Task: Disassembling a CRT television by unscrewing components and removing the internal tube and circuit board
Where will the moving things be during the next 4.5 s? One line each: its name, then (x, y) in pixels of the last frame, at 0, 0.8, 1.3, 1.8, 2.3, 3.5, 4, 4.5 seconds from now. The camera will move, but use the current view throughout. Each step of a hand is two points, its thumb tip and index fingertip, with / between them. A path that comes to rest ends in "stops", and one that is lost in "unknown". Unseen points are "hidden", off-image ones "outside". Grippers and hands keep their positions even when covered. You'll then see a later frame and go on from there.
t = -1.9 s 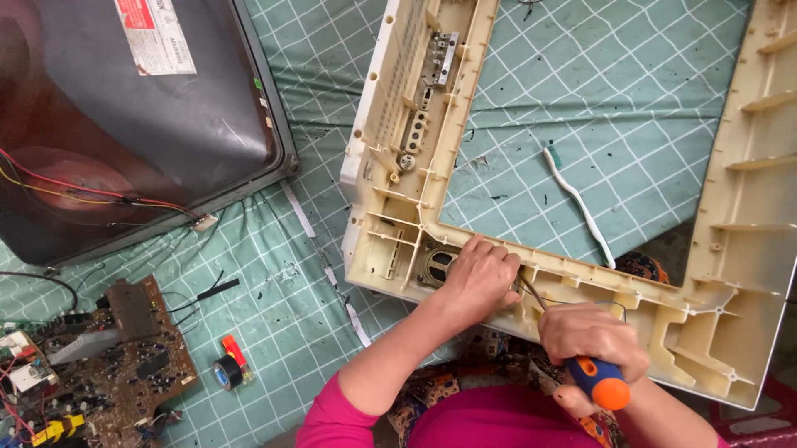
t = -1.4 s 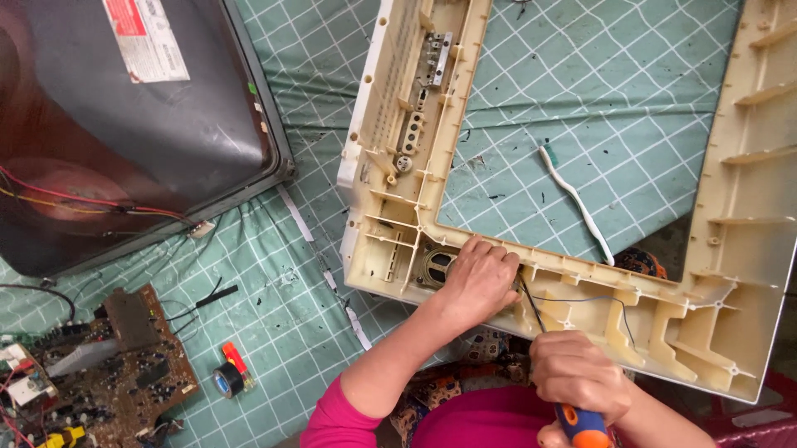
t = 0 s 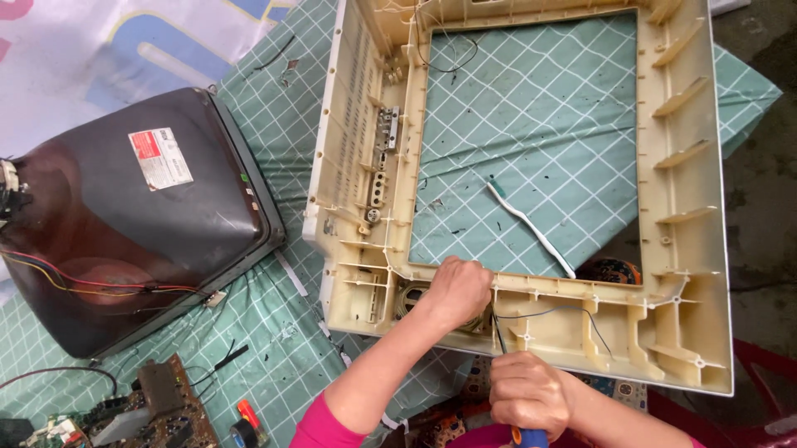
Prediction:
blue and orange screwdriver: (517, 396) (507, 401) (491, 391) (500, 398) (537, 390) (534, 360) (542, 337) (565, 354)
left hand: (470, 284)/(475, 299) (458, 283)/(471, 291) (463, 285)/(474, 289) (461, 286)/(471, 288) (475, 285)/(473, 287) (485, 333)/(486, 330) (502, 340)/(504, 314) (493, 322)/(498, 306)
right hand: (505, 444)/(492, 417) (499, 435)/(482, 421) (457, 441)/(467, 406) (493, 426)/(475, 417) (528, 446)/(519, 401) (495, 348)/(506, 340) (502, 330)/(516, 324) (520, 344)/(529, 331)

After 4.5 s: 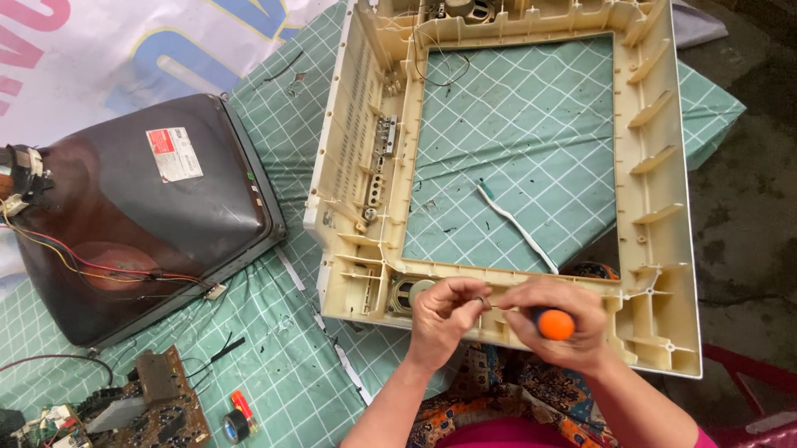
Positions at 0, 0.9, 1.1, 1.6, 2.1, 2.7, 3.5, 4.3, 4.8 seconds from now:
blue and orange screwdriver: (544, 321) (640, 332) (640, 333) (636, 326) (632, 328) (555, 312) (523, 301) (524, 303) (520, 320)
small metal screw: (487, 302) (476, 303) (477, 304) (475, 306) (473, 307) (471, 310) hidden hidden hidden
left hand: (481, 303)/(486, 288) (473, 309)/(472, 303) (474, 309)/(472, 302) (473, 312)/(471, 303) (471, 313)/(470, 304) (466, 311)/(468, 307) (461, 314)/(457, 322) (468, 322)/(468, 322) (464, 327)/(468, 324)
right hand: (504, 315)/(512, 301) (739, 368)/(737, 374) (751, 381)/(740, 376) (771, 362)/(748, 355) (782, 373)/(769, 339) (601, 351)/(595, 324) (507, 317)/(510, 298) (507, 317)/(509, 298) (511, 345)/(504, 319)

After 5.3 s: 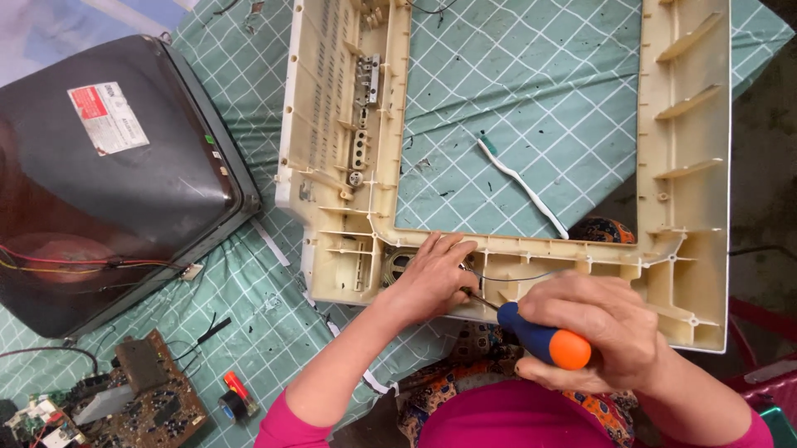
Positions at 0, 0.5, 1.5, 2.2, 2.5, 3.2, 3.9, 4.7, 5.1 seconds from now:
blue and orange screwdriver: (521, 322) (517, 320) (492, 317) (508, 308) (506, 333) (504, 341) (504, 321) (498, 328) (516, 319)
right hand: (519, 369)/(529, 308) (522, 367)/(525, 315) (463, 353)/(505, 306) (502, 350)/(537, 289) (526, 365)/(503, 333) (530, 379)/(509, 340) (497, 353)/(530, 304) (488, 357)/(512, 315) (513, 345)/(532, 306)

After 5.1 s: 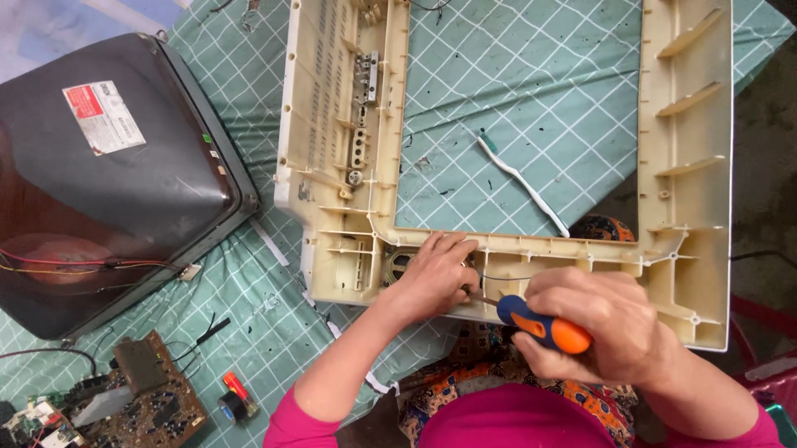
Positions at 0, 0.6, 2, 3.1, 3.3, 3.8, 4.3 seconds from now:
blue and orange screwdriver: (522, 315) (519, 317) (493, 335) (499, 342) (503, 329) (499, 335) (501, 356)
left hand: (461, 298)/(471, 293) (468, 292)/(470, 292) (472, 298)/(477, 293) (476, 301)/(483, 297) (470, 299)/(478, 295) (477, 304)/(482, 296) (476, 302)/(482, 298)
right hand: (519, 341)/(538, 301) (507, 345)/(520, 323) (494, 358)/(486, 320) (526, 376)/(500, 361) (496, 363)/(518, 326) (504, 384)/(499, 334) (518, 407)/(497, 364)

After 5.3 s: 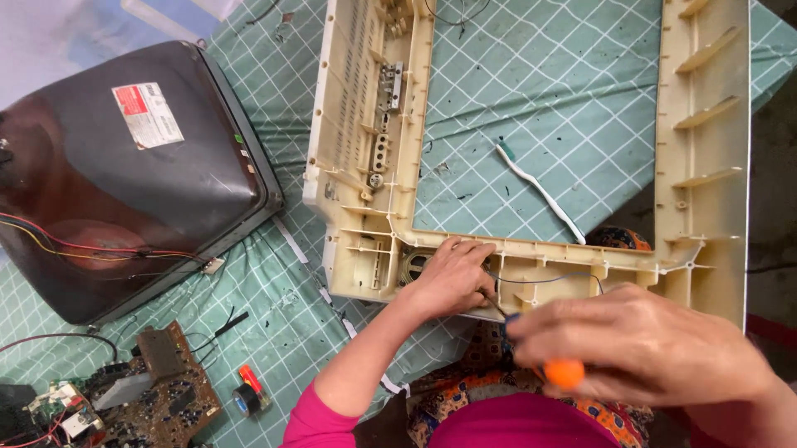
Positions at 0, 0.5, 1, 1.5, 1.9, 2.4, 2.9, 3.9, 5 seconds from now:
blue and orange screwdriver: (524, 335) (526, 322) (532, 321) (530, 320) (526, 314) (524, 312) (529, 303) (522, 322) (519, 344)
right hand: (561, 383)/(522, 359) (557, 378)/(530, 344) (593, 371)/(538, 358) (562, 354)/(526, 328) (531, 357)/(514, 310) (530, 355)/(522, 311) (542, 351)/(528, 296) (549, 358)/(516, 333) (533, 385)/(501, 345)

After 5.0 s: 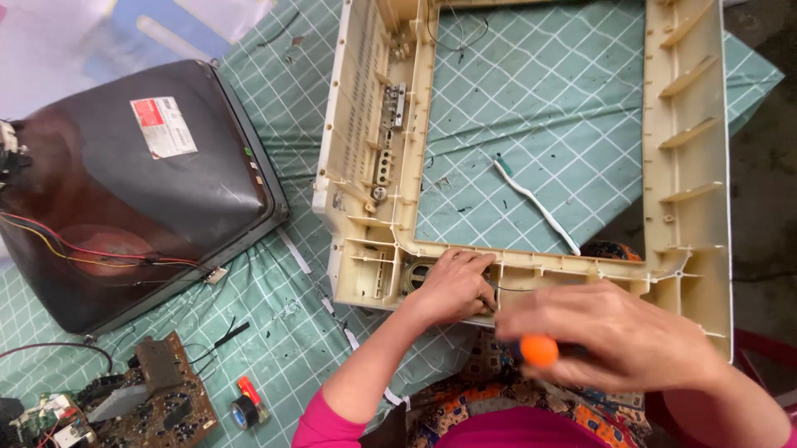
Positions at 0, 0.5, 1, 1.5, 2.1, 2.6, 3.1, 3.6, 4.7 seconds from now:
blue and orange screwdriver: (518, 333) (509, 330) (522, 294) (516, 340) (522, 299) (521, 338) (518, 329) (513, 343) (521, 339)
left hand: (484, 307)/(495, 308) (484, 313)/(490, 307) (484, 311)/(483, 301) (483, 299)/(484, 292) (483, 309)/(481, 292) (484, 313)/(488, 301) (484, 313)/(490, 303) stops
right hand: (531, 371)/(501, 335) (522, 349)/(494, 311) (503, 287)/(554, 258) (516, 347)/(513, 312) (504, 309)/(538, 272) (529, 372)/(505, 324) (514, 361)/(510, 309) (498, 367)/(497, 330) (518, 371)/(502, 334)

